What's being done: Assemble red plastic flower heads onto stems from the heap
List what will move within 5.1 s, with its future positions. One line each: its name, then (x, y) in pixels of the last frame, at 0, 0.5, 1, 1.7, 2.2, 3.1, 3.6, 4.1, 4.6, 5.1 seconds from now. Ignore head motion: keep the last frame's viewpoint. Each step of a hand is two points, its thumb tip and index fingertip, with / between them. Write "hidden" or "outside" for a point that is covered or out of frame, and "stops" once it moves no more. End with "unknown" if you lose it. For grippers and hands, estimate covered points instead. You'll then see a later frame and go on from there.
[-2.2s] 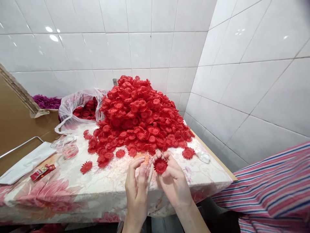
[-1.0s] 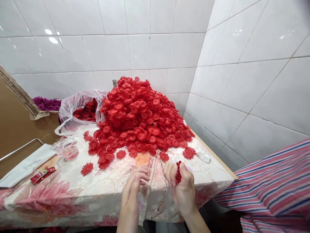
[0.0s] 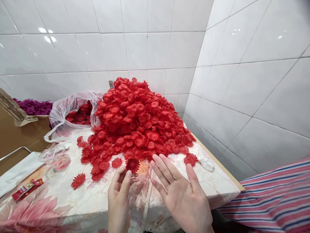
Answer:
red plastic flower head: (133, 166) (136, 167) (136, 167) (136, 167) (136, 167) (136, 167) (137, 168) stops
right hand: (189, 161)/(161, 156) (203, 172)/(166, 163) (175, 170)/(166, 171) (175, 172)/(170, 173) (176, 172)/(171, 172) (203, 180)/(190, 206) (184, 168)/(188, 185) (183, 180)/(188, 179) (184, 168)/(182, 180) (191, 159)/(164, 153)

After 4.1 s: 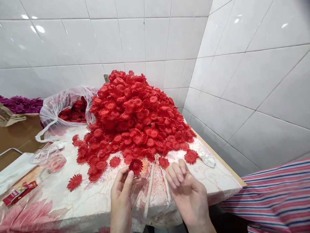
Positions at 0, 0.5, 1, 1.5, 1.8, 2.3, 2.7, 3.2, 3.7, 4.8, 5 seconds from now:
red plastic flower head: (136, 166) (136, 167) (137, 167) (137, 169) (137, 169) (137, 169) (153, 185) (156, 183) (155, 181) (154, 185) (153, 183)
left hand: (132, 170)/(128, 170) (133, 169)/(129, 169) (133, 170)/(130, 169) (132, 170)/(129, 169) (133, 170)/(129, 169) (134, 171)/(130, 169) (147, 179)/(148, 178) (152, 180)/(149, 177) (156, 190)/(152, 185) (149, 194)/(141, 184) (147, 188)/(140, 181)
right hand: (184, 179)/(190, 179) (185, 167)/(183, 180) (192, 157)/(164, 152) (193, 157)/(166, 152) (195, 158)/(168, 152) (178, 172)/(163, 161) (151, 180)/(156, 199) (159, 172)/(168, 192) (155, 185)/(159, 191) (150, 196)/(154, 202) (152, 193)/(154, 203)

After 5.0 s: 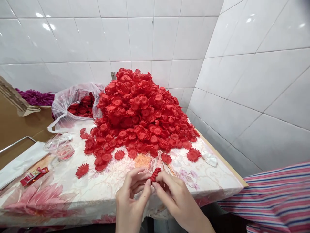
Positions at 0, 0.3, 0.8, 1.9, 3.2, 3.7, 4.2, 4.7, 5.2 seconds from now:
red plastic flower head: (155, 175) (156, 177) (170, 170) (158, 184) (146, 165) (161, 172) (162, 175) (163, 177) (161, 178)
red plastic flower head: hidden (144, 170) (134, 168) (131, 164) stops
left hand: (149, 179)/(143, 172) (140, 170)/(132, 169) (124, 166)/(120, 166) (161, 184)/(159, 179) (142, 166)/(143, 165) (162, 180)/(160, 173) (162, 181)/(162, 176) (163, 183)/(162, 178) (166, 186)/(160, 178)
right hand: (154, 184)/(156, 193) (158, 183)/(165, 192) (175, 173)/(179, 182) (158, 186)/(159, 193) (180, 159)/(178, 155) (160, 177)/(161, 178) (161, 178)/(164, 182) (162, 185)/(166, 184) (160, 185)/(163, 187)

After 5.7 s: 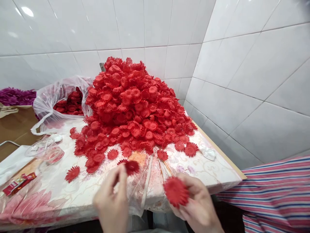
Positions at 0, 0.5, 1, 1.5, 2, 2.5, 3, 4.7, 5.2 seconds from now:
red plastic flower head: (132, 168) (140, 170) (162, 201) (143, 188) (142, 192) (141, 177) (152, 186) stops
red plastic flower head: (176, 192) (178, 169) (166, 168) (173, 172) (173, 173) (172, 172) (172, 168) (167, 222) outside
left hand: (123, 170)/(123, 168) (135, 170)/(135, 170) (158, 184)/(158, 193) (137, 176)/(142, 183) (135, 178)/(140, 186) (140, 173)/(137, 166) (143, 168)/(146, 164) unknown
right hand: (176, 192)/(181, 201) (181, 172)/(180, 178) (163, 177)/(167, 179) (170, 164)/(164, 152) (168, 165)/(156, 161) (165, 165)/(157, 155) (170, 160)/(165, 147) (176, 225)/(174, 199) outside/(184, 230)

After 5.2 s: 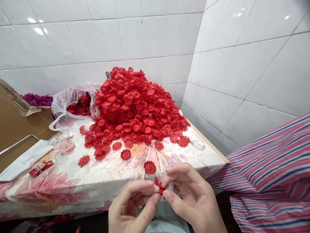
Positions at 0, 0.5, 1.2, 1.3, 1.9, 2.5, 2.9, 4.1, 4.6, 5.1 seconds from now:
red plastic flower head: (150, 168) (150, 168) (150, 168) (150, 168) (153, 164) (154, 159) (152, 160) (152, 154) (141, 154) (141, 154)
red plastic flower head: (159, 186) (157, 183) (192, 129) hidden hidden hidden hidden hidden hidden hidden
right hand: (162, 191)/(168, 175) (161, 190)/(160, 181) (191, 137)/(193, 131) (180, 133)/(176, 127) (154, 156)/(154, 154) (155, 157)/(159, 151) (153, 160)/(157, 155) (157, 155)/(163, 156) stops

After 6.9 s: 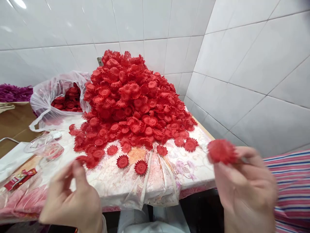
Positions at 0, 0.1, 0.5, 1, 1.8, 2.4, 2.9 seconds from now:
red plastic flower head: (141, 168) (141, 168) (140, 168) (145, 176) (153, 181) (155, 180) (157, 180)
red plastic flower head: (222, 151) (230, 141) hidden hidden hidden hidden hidden
right hand: (219, 158)/(231, 157) (212, 145)/(225, 144) (148, 172)/(137, 171) (155, 185)/(149, 179) (160, 177)/(166, 172) (157, 186)/(165, 180) (159, 186)/(167, 184)

